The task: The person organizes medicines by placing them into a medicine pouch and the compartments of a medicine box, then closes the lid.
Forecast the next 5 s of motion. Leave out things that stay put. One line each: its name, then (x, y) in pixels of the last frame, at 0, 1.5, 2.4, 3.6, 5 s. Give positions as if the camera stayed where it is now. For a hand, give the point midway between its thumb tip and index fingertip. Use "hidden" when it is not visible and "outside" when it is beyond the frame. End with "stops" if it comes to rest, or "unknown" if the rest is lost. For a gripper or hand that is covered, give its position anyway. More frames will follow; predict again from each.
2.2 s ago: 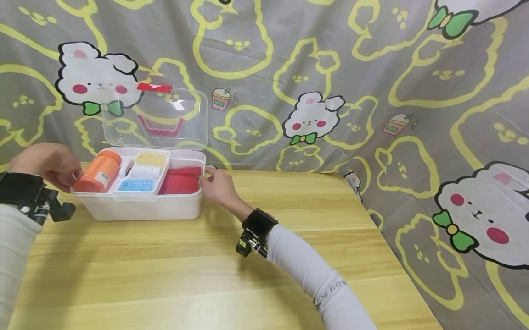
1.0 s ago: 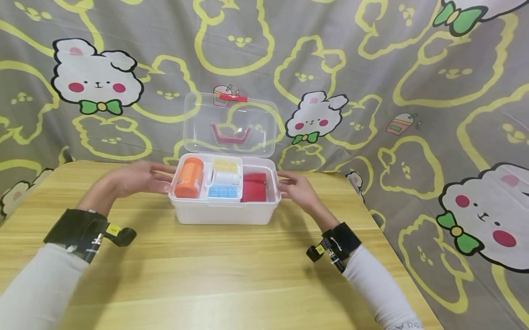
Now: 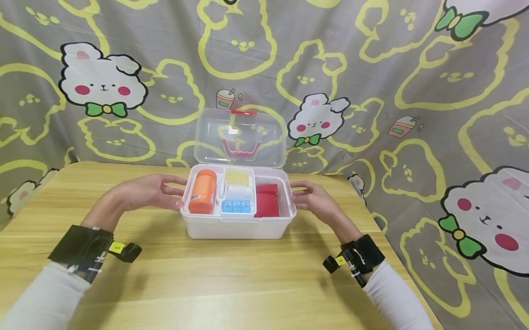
left hand: (185, 195) (195, 143) (197, 131) (186, 138) (195, 157)
right hand: (291, 192) (291, 191) (292, 191) (287, 176) (258, 221)

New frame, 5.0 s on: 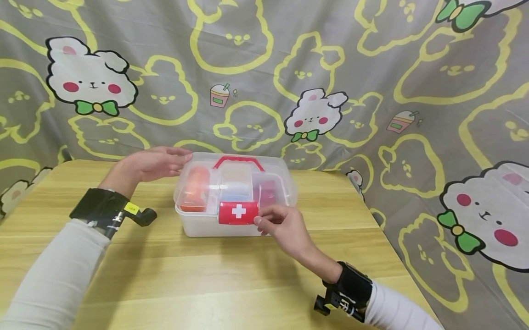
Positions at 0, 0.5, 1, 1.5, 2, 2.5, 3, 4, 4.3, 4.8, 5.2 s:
left hand: (190, 156) (192, 164) (193, 164) (214, 180) (225, 200) (222, 202) (223, 205) (199, 199) (201, 200) (226, 206) (226, 208)
right hand: (255, 221) (254, 230) (253, 230) (255, 226) (253, 202) (249, 207) stops

